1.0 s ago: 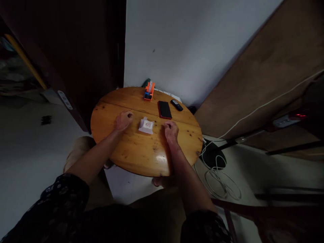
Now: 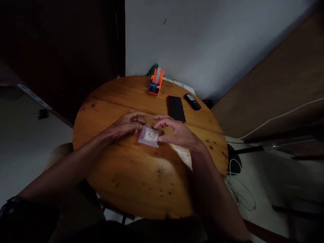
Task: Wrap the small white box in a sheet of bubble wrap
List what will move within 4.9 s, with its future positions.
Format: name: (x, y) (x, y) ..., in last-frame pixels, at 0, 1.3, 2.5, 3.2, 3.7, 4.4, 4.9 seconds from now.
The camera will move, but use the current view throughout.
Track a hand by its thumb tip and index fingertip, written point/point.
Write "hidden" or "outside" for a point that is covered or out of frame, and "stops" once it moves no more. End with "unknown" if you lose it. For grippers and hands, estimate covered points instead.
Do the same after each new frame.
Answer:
sheet of bubble wrap: (149, 136) (156, 135) (151, 132) (153, 124) (150, 124) stops
left hand: (141, 127)/(146, 117) (151, 129)/(149, 127) (148, 129)/(151, 123) (142, 119)/(139, 115) (137, 118)/(133, 114) (136, 122)/(145, 116) (132, 120)/(137, 110)
right hand: (156, 140)/(154, 130) (174, 111)/(172, 115) (153, 125)/(160, 128) (166, 118)/(166, 124) (169, 122)/(168, 117) (170, 119)/(166, 120) (172, 121)/(168, 122)

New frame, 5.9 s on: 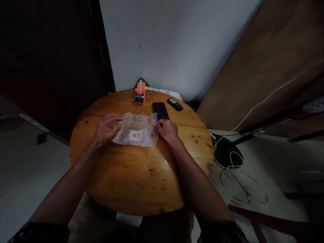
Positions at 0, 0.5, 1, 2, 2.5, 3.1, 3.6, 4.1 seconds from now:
sheet of bubble wrap: (137, 130) (139, 129) (134, 141) (138, 142) (138, 141) (136, 137) (136, 138) (133, 134)
left hand: (121, 125)/(124, 122) (126, 135)/(133, 129) (124, 170)/(136, 171) (136, 153)/(131, 125) (137, 152)/(132, 126) (135, 152)/(133, 127) (138, 156)/(133, 127) (138, 157)/(134, 126)
right hand: (158, 124)/(156, 126) (158, 124)/(155, 126) (157, 123)/(155, 125) (158, 125)/(158, 123) (156, 127)/(155, 125) (151, 133)/(152, 130) (153, 138)/(150, 133) (138, 143)/(137, 133)

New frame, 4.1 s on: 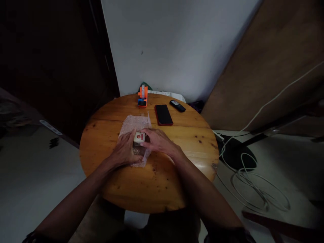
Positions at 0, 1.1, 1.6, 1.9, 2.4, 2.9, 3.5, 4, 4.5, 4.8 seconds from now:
small white box with red logo: (139, 138) (183, 137) (183, 137) (183, 137) (181, 136) (178, 134) (141, 137) (140, 141) stops
sheet of bubble wrap: (136, 135) (136, 141) stops
right hand: (141, 143)/(140, 135) (142, 141)/(142, 137) (151, 145)/(149, 138) (152, 143)/(149, 139) (175, 138)/(176, 126) (177, 137)/(179, 132) (142, 142)/(142, 135) (143, 146)/(141, 135) stops

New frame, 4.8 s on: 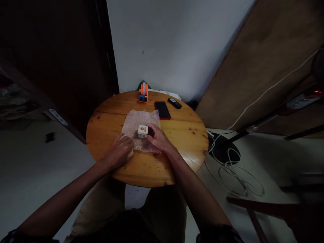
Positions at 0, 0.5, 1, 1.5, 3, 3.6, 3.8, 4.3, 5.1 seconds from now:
sheet of bubble wrap: (141, 132) (143, 124) (144, 122) (142, 125) (138, 125) (142, 124) (142, 123) (146, 126) (146, 127)
left hand: (131, 147)/(132, 150) (134, 127)/(135, 128) (142, 128)/(138, 129) (141, 128)/(139, 129) (125, 130)/(121, 130) (139, 126)/(134, 126) (140, 129)/(139, 129) (140, 131)/(141, 126) (142, 134)/(144, 133)
right hand: (145, 136)/(144, 125) (148, 131)/(149, 129) (148, 129)/(150, 131) (148, 128)/(150, 131) (142, 134)/(137, 132) (140, 133)/(138, 125) (143, 134)/(140, 123) (156, 129)/(154, 121) (151, 126)/(157, 120)

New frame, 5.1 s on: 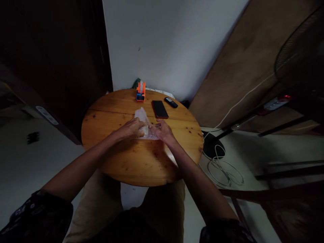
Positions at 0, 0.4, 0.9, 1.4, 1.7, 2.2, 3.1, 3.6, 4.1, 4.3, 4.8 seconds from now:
sheet of bubble wrap: (145, 126) (147, 125) (145, 126) (144, 125) (141, 125) (142, 124) (142, 124) (143, 123) (144, 122) (144, 123) (141, 136)
left hand: (142, 133)/(144, 132) (141, 133)/(140, 132) (141, 133)/(139, 132) (142, 133)/(141, 133) (144, 133)/(141, 132) (145, 131)/(146, 118) (143, 130)/(142, 130) (143, 131)/(146, 126) (142, 130)/(145, 126) (141, 130)/(138, 123) (136, 140)/(143, 128)
right hand: (149, 125)/(155, 119) (154, 126)/(153, 122) (151, 130)/(153, 123) (146, 125)/(150, 118) (146, 124)/(147, 122) (145, 133)/(141, 120) (149, 125)/(150, 114) (140, 121)/(142, 118) (144, 122)/(143, 119) (145, 126)/(144, 123) (145, 141)/(142, 132)

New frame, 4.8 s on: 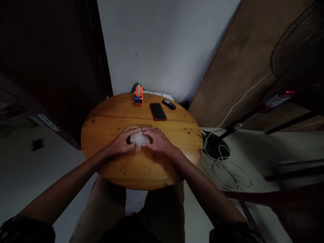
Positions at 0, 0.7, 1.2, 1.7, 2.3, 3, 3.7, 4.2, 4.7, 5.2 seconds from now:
sheet of bubble wrap: (139, 138) (141, 131) (141, 131) (140, 132) (140, 135) stops
left hand: (135, 143)/(141, 131) (140, 132)/(140, 127) (141, 131)/(139, 122) (140, 130)/(139, 121) (139, 132)/(137, 121) (139, 132)/(138, 120) (138, 132)/(137, 120) (139, 131)/(138, 120) (138, 131)/(138, 122) (138, 131)/(139, 123)
right hand: (143, 143)/(141, 135) (143, 128)/(145, 133) (145, 126)/(149, 132) (141, 132)/(143, 128) (142, 130)/(141, 133) (141, 126)/(144, 132) (140, 125)/(139, 127) (141, 129)/(137, 131) (142, 138)/(137, 134) (144, 140)/(138, 137)

